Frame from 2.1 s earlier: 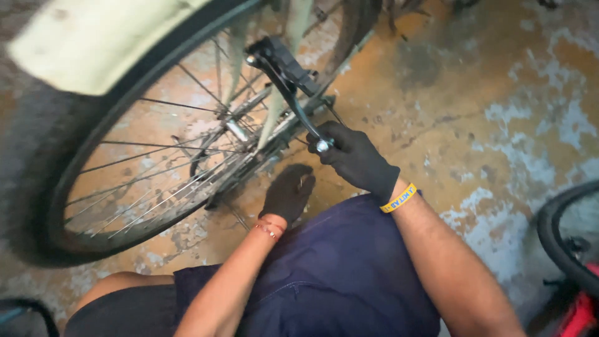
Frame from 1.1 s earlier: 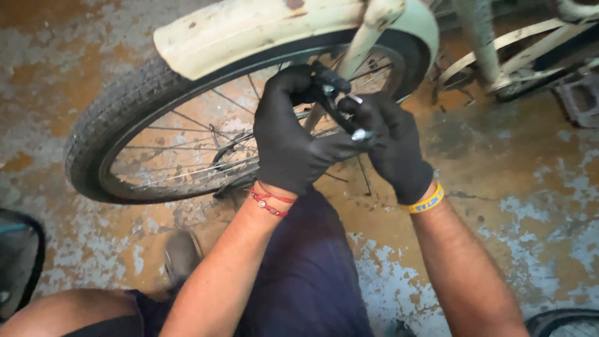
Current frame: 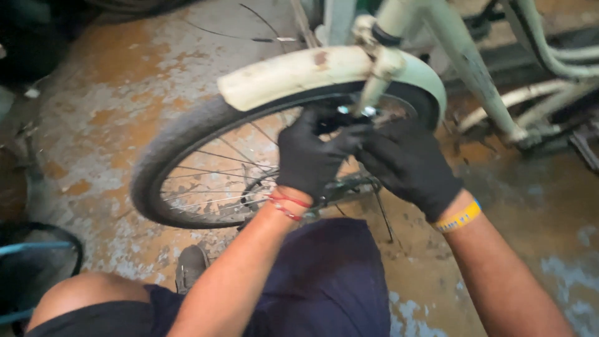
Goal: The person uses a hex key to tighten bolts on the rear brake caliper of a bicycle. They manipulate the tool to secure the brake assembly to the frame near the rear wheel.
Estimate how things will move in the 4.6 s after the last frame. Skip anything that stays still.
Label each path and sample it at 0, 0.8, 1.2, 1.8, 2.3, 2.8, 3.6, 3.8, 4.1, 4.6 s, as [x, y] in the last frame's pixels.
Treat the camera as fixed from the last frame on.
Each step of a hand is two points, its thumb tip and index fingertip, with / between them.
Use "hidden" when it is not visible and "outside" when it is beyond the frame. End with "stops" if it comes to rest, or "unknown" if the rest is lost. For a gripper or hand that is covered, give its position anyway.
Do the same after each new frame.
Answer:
black brake arm with pad: [344, 118] [340, 109] [345, 110] [346, 114] [347, 114] [342, 117] [344, 110] [342, 107] [344, 106] [348, 106]
metal hex key: hidden [347, 140] hidden hidden hidden [365, 143] [377, 135] [382, 134] [390, 131] [379, 139]
left hand: [357, 123]/[339, 113] [354, 116]/[337, 116] [361, 117]/[340, 113] [373, 120]/[341, 104] [361, 125]/[341, 94] [360, 119]/[344, 99] [368, 110]/[346, 96] [365, 104]/[340, 88] [364, 104]/[337, 92] [367, 104]/[336, 95]
right hand: [351, 153]/[349, 137] [347, 142]/[356, 143] [342, 138]/[354, 140] [352, 141]/[345, 132] [369, 143]/[384, 139] [370, 150]/[373, 140] [367, 138]/[381, 129] [369, 127]/[388, 124] [358, 131]/[388, 127] [354, 134]/[372, 133]

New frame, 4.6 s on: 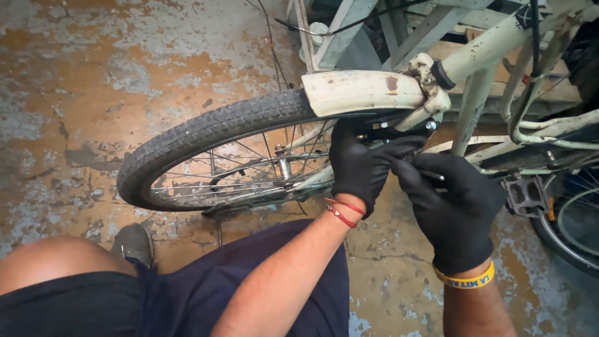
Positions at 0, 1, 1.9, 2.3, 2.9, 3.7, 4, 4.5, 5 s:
metal hex key: [423, 172] [445, 162] [453, 157] [451, 159] [445, 158] [451, 156] [444, 158] [445, 145] [449, 141]
left hand: [416, 138]/[380, 119] [410, 138]/[370, 114] [408, 143]/[381, 117] [404, 144]/[380, 120] [388, 124]/[382, 127] [406, 111]/[386, 111] [418, 114]/[396, 109] [399, 138]/[385, 121] [405, 137]/[388, 121]
right hand: [399, 162]/[418, 165] [434, 138]/[442, 118] [430, 128]/[435, 127] [430, 131]/[438, 129] [430, 129]/[434, 132] [426, 130]/[436, 130] [417, 135]/[426, 131] [417, 124]/[424, 116] [419, 122]/[427, 107]

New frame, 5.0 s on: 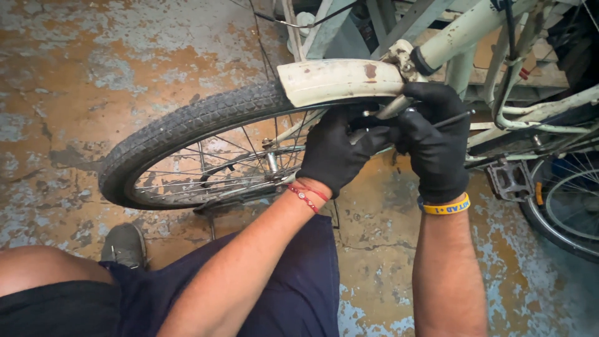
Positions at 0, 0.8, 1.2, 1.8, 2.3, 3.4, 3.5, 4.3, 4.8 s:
black brake arm with pad: [373, 122] [375, 122] [375, 122] [373, 123] [372, 123] [376, 123] [378, 124] [349, 119] [351, 118]
metal hex key: [431, 127] [426, 134] [428, 132] [402, 140] [387, 144] [363, 135] [365, 136] [398, 168] [390, 174]
left hand: [386, 125]/[371, 109] [394, 130]/[382, 111] [392, 128]/[376, 113] [393, 131]/[376, 116] [387, 129]/[371, 112] [390, 125]/[370, 113] [390, 127]/[374, 114] [378, 137]/[368, 133] [372, 145]/[366, 143]
right hand: [401, 109]/[408, 93] [449, 121]/[423, 109] [431, 118]/[434, 103] [388, 134]/[406, 128] [374, 145]/[384, 135] [369, 140]/[352, 158] [370, 146]/[356, 149] [383, 196]/[372, 188] [394, 209]/[368, 198]

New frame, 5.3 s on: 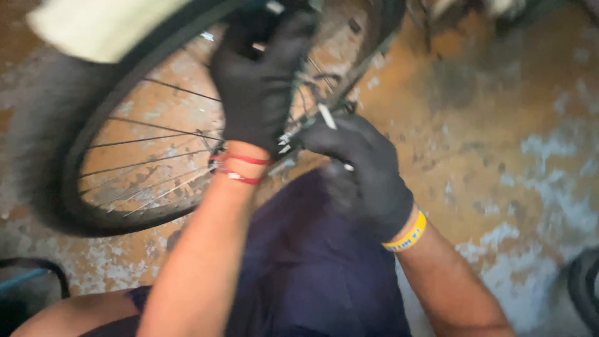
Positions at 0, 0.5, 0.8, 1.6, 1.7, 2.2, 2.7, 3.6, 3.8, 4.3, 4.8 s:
black brake arm with pad: [267, 26] [301, 21] [304, 19] [304, 24] [303, 20] [298, 16] [304, 15] [293, 12] [293, 15] [295, 16] [303, 19]
metal hex key: [320, 101] [322, 102] [333, 99] [357, 91] [354, 90] [343, 91] [329, 102] [333, 86] [325, 82] [330, 83] [379, 85]
left hand: [309, 20]/[292, 24] [322, 28]/[301, 9] [328, 21]/[308, 14] [320, 24]/[295, 8] [323, 28]/[294, 15] [317, 4]/[298, 11] [321, 11]/[303, 15] [309, 11]/[296, 14] [309, 11]/[298, 15] [309, 8]/[300, 9] [322, 15]/[302, 14]
right hand: [330, 164]/[307, 140] [363, 163]/[319, 130] [370, 151]/[347, 98] [396, 107]/[351, 116] [386, 112]/[347, 106] [363, 105]/[353, 93] [319, 119]/[339, 86] [356, 64]/[340, 104] [333, 87]/[338, 83] [348, 72]/[341, 95] [383, 61]/[382, 63]

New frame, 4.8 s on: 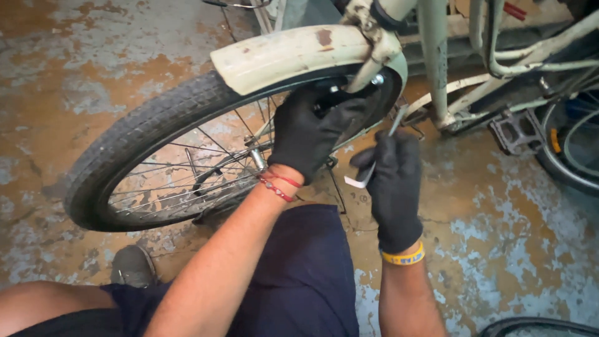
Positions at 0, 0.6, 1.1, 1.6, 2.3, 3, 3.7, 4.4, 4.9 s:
black brake arm with pad: [344, 95] [345, 93] [341, 92] [341, 88] [333, 86] [334, 82] [339, 91] stops
metal hex key: [380, 150] [402, 114] [401, 110] [405, 107] [406, 111] [404, 109] [398, 103] hidden hidden
left hand: [361, 98]/[342, 91] [361, 96]/[347, 90] [356, 97]/[344, 87] [354, 94]/[341, 81] [348, 94]/[334, 90] [341, 95]/[332, 90] [352, 98]/[344, 87] stops
right hand: [387, 135]/[383, 136] [387, 107]/[400, 109] [390, 107]/[400, 108] [394, 103]/[407, 103] [399, 105]/[407, 106] [394, 105]/[393, 106] [375, 98]/[465, 81] [337, 117]/[345, 106] [335, 120]/[340, 112]

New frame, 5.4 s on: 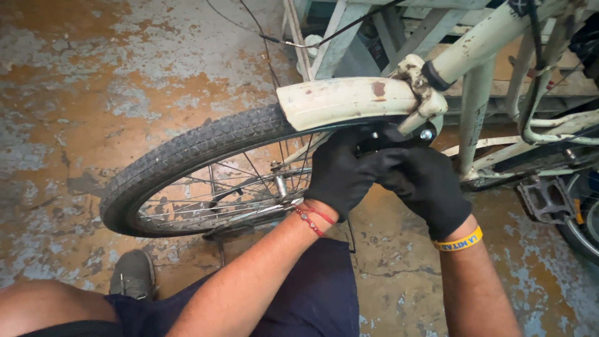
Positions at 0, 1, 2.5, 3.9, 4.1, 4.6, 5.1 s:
left hand: [399, 147]/[385, 136] [393, 122]/[389, 129] [389, 117]/[382, 116] [364, 157]/[370, 131] [385, 133]/[387, 121] [387, 122]/[388, 102] [381, 124]/[389, 109]
right hand: [372, 170]/[377, 156] [369, 166]/[389, 169] [372, 169]/[366, 160] [380, 179]/[377, 165] [382, 179]/[378, 165] [368, 172]/[375, 163] [376, 169]/[375, 168]

